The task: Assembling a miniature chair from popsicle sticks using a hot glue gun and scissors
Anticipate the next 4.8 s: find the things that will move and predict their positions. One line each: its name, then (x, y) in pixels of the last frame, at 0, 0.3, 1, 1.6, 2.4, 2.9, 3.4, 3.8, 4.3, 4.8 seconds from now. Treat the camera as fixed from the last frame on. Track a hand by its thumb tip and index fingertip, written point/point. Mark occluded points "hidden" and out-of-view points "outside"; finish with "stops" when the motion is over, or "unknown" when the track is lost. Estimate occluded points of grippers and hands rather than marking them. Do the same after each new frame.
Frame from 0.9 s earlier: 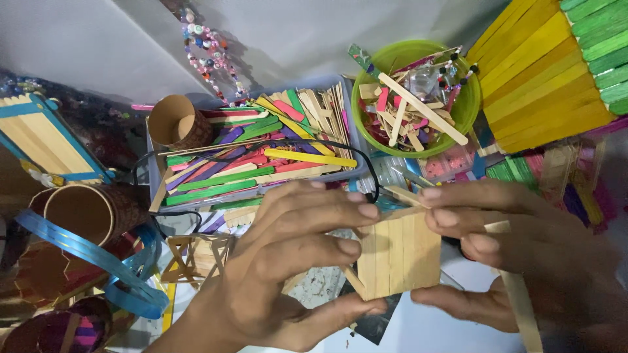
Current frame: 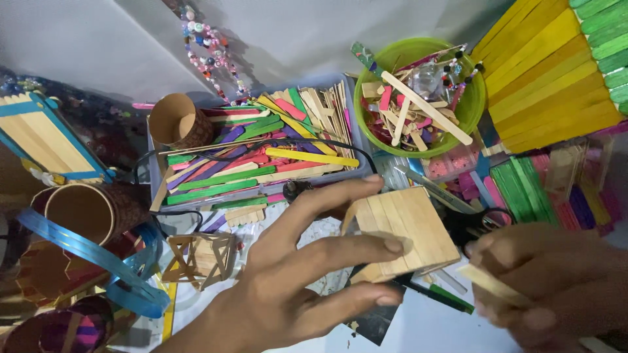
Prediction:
plain popsicle-stick chair with square seat: (404, 233) (396, 231) (392, 226) (397, 228) (405, 235) (404, 240) stops
plain wooden popsicle stick: (525, 306) (484, 305) (445, 262) (442, 255) (456, 273) (452, 272) (446, 270) (449, 264) (459, 252) (460, 253)
left hand: (388, 293)/(395, 246) (380, 277)/(384, 231) (376, 271)/(379, 231) (369, 262)/(389, 237) (375, 275)/(392, 271) (371, 267)/(390, 266) (376, 275)/(390, 264) (367, 262)/(402, 254) (372, 280)/(393, 232) (376, 286)/(395, 237)
right hand: (505, 324)/(503, 316) outside/(466, 323) (449, 268)/(439, 253) (439, 262)/(419, 248) (439, 281)/(436, 266) (440, 276)/(430, 263) (445, 280)/(445, 265) (448, 271)/(457, 262) (454, 259)/(470, 248) (456, 262)/(468, 245)

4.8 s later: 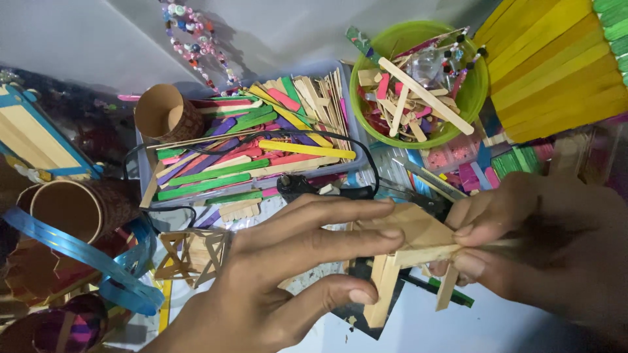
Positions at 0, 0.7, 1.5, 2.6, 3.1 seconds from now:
plain popsicle-stick chair with square seat: (408, 241) (404, 242) (407, 233) (408, 224) (409, 223)
left hand: (374, 289)/(394, 237) (375, 287)/(394, 249) (376, 280)/(397, 223) (363, 284)/(357, 186) (360, 278)/(361, 182)
right hand: (458, 260)/(472, 242) (455, 266)/(469, 245) (455, 252)/(462, 233) (443, 247)/(444, 218) (453, 248)/(451, 223)

